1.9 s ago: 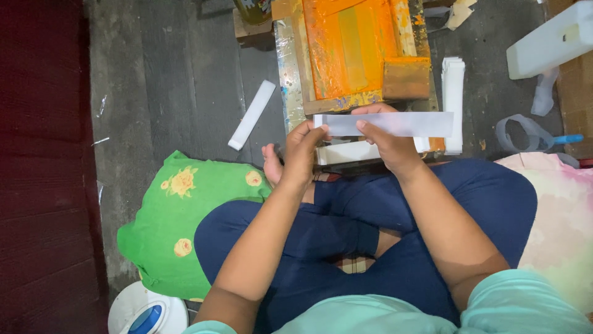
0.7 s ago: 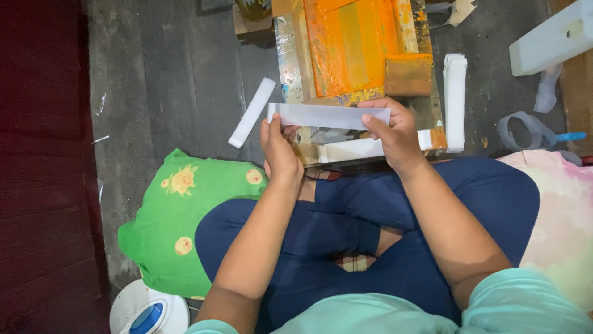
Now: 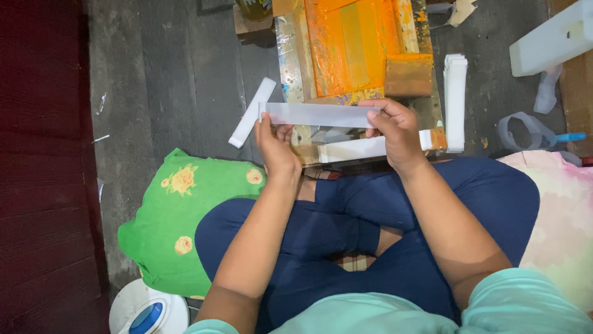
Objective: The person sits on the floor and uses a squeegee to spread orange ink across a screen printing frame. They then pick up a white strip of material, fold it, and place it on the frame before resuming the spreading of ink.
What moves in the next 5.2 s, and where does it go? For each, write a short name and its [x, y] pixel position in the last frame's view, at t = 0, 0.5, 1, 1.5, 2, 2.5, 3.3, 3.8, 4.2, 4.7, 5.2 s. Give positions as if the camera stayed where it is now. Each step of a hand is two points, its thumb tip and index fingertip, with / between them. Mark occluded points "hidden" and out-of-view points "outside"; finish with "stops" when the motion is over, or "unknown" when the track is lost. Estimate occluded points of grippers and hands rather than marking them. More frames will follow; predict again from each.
translucent white strip: [320, 115] [306, 118] [291, 137] [298, 134] [314, 128] [331, 122] [354, 116] stops
left hand: [265, 114]/[270, 117] [316, 116]/[325, 97] [340, 129]/[356, 119] [332, 122]/[350, 117] [323, 116]/[342, 111] [322, 113]/[339, 105] [321, 114]/[339, 107] [321, 115]/[339, 108] [323, 115]/[339, 107] [319, 113]/[333, 107] [318, 111]/[323, 108]
right hand: [369, 113]/[362, 103] [360, 120]/[352, 114] [346, 133]/[356, 145] [351, 126]/[360, 139] [367, 112]/[372, 124] [388, 101]/[388, 111] [414, 92]/[411, 104] [422, 90]/[419, 104] [425, 88]/[422, 102] [396, 101]/[395, 100] [368, 125]/[371, 120]

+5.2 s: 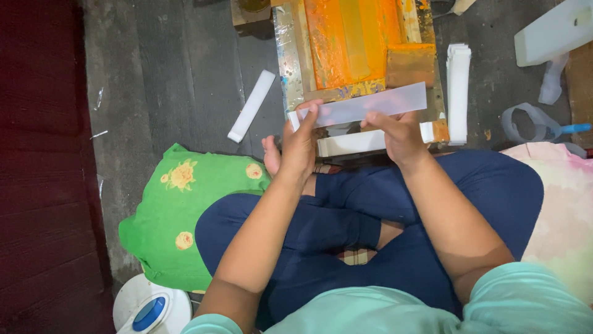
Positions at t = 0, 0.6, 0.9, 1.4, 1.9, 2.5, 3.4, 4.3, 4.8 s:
translucent white strip: [359, 108] [371, 130] [372, 131] [379, 116] [385, 95] [378, 87] [363, 95] [362, 119] [360, 138]
left hand: [316, 104]/[322, 100] [336, 114]/[335, 109] [337, 116]/[333, 107] [334, 116]/[328, 109] [341, 120]/[337, 112] [350, 129]/[346, 114] [358, 144]/[356, 124] [353, 139]/[354, 128] [348, 146]/[352, 134]
right hand: [368, 117]/[371, 112] [344, 130]/[357, 146] [344, 129]/[359, 147] [352, 119]/[359, 136] [367, 109]/[373, 125] [372, 102]/[376, 115] [369, 104]/[370, 108] [372, 98]/[382, 65] [379, 97]/[383, 69]

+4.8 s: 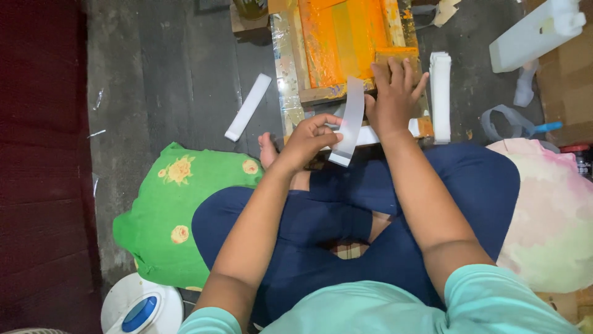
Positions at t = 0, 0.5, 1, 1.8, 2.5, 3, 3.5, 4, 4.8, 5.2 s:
translucent white strip: [351, 122] [348, 199] [325, 228] [301, 225] [347, 170] [367, 61] [365, 43] stops
wooden screen printing frame with orange ink: [345, 39] [347, 33] [351, 32] [348, 18] [356, 1] outside outside outside outside [345, 13]
wooden squeegee: [397, 63] [403, 63] [407, 63] [417, 30] [426, 12] outside outside outside [413, 10] [405, 29]
left hand: [341, 136]/[345, 125] [323, 152]/[328, 138] [308, 159]/[311, 144] [297, 156]/[296, 140] [321, 131]/[318, 119] [334, 92]/[329, 82] [354, 123]/[351, 98] [353, 119]/[346, 95] [335, 90]/[326, 80] [317, 83]/[292, 61]
right hand: [368, 96]/[371, 69] [369, 92]/[381, 66] [369, 87]/[385, 57] [375, 47]/[385, 17] [378, 34]/[391, 3] [372, 35]/outside [372, 22]/outside [367, 41]/[395, 7] [363, 63]/[389, 20] [361, 79]/[384, 26]

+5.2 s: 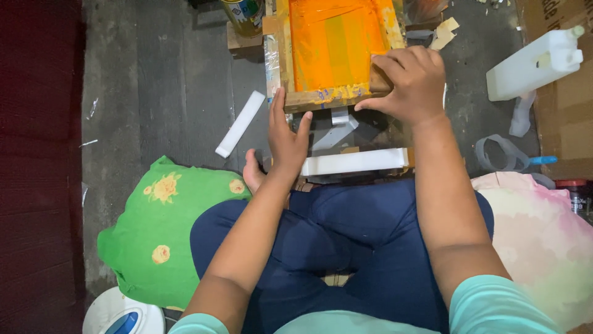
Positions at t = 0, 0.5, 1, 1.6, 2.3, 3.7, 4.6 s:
wooden screen printing frame with orange ink: [335, 46] [338, 54] [338, 60] stops
wooden squeegee: [394, 71] [389, 81] [382, 90] [381, 93] [379, 42] [344, 79] [346, 89]
left hand: [306, 113]/[282, 89] [308, 119]/[288, 92] [310, 125]/[299, 100] [315, 129]/[300, 101] [301, 114]/[294, 90] [307, 120]/[297, 94] [303, 118]/[300, 104]
right hand: [351, 111]/[375, 60] [356, 120]/[368, 70] [355, 127]/[357, 80] [365, 127]/[359, 73] [398, 53]/[369, 38] [353, 83]/[339, 80] [350, 101]/[343, 88]

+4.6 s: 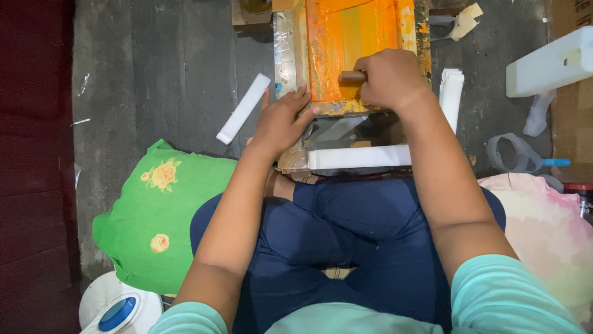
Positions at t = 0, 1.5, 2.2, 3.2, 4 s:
wooden squeegee: [362, 78] [362, 86] [363, 58] [363, 91] [363, 89]
left hand: [316, 109]/[312, 93] [315, 114]/[311, 90] [310, 114]/[311, 96] [312, 123]/[310, 97] [310, 117]/[310, 102]
right hand: [367, 91]/[359, 77] [379, 94]/[351, 82] [377, 67]/[357, 49] [379, 98]/[356, 87] [375, 93]/[355, 89]

